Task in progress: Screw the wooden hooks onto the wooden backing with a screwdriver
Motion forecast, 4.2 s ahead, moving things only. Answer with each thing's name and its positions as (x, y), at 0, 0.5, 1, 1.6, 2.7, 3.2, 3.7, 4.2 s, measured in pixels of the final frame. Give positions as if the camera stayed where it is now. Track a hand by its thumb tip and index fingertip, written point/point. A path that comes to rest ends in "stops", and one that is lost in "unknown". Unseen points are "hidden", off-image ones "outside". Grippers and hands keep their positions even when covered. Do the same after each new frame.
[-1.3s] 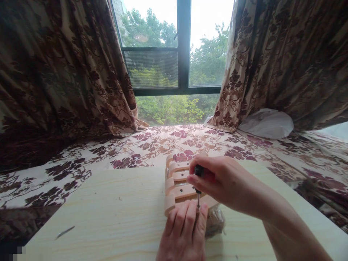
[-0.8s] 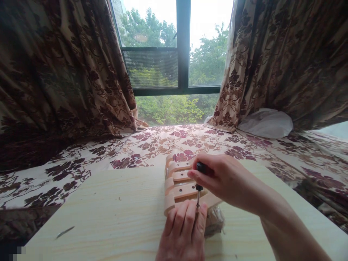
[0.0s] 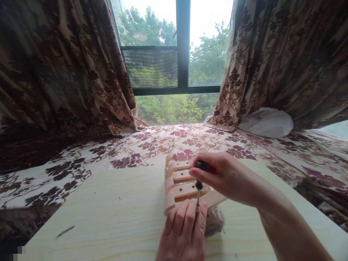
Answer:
right hand: (191, 172)/(197, 178) (190, 173)/(197, 179) (191, 172)/(197, 178) (189, 168)/(197, 176) (193, 170)/(201, 175) (194, 165)/(200, 171) (194, 169)/(200, 174) (193, 170)/(199, 174)

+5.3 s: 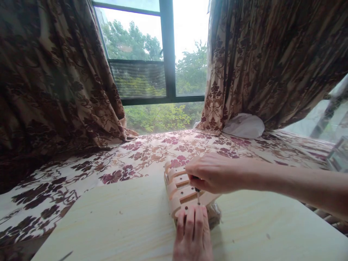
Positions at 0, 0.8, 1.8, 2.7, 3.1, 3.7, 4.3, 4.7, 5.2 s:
red and black screwdriver: (197, 188) (200, 189) (199, 189) (203, 187) (205, 184) (202, 185) (201, 186) (200, 188) (200, 189)
right hand: (194, 179)/(198, 183) (205, 186)/(208, 190) (206, 186)/(207, 189) (209, 184)/(207, 188) (210, 183)/(207, 179) (204, 181)/(202, 183) (205, 183)/(205, 186) (201, 183)/(203, 183) (199, 183)/(203, 185)

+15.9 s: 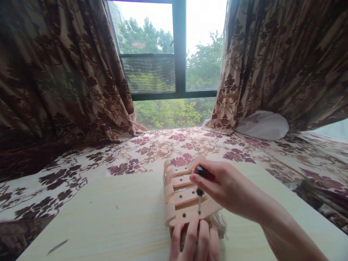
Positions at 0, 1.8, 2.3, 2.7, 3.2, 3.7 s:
right hand: (193, 177)/(202, 185) (189, 182)/(197, 189) (189, 185)/(198, 192) stops

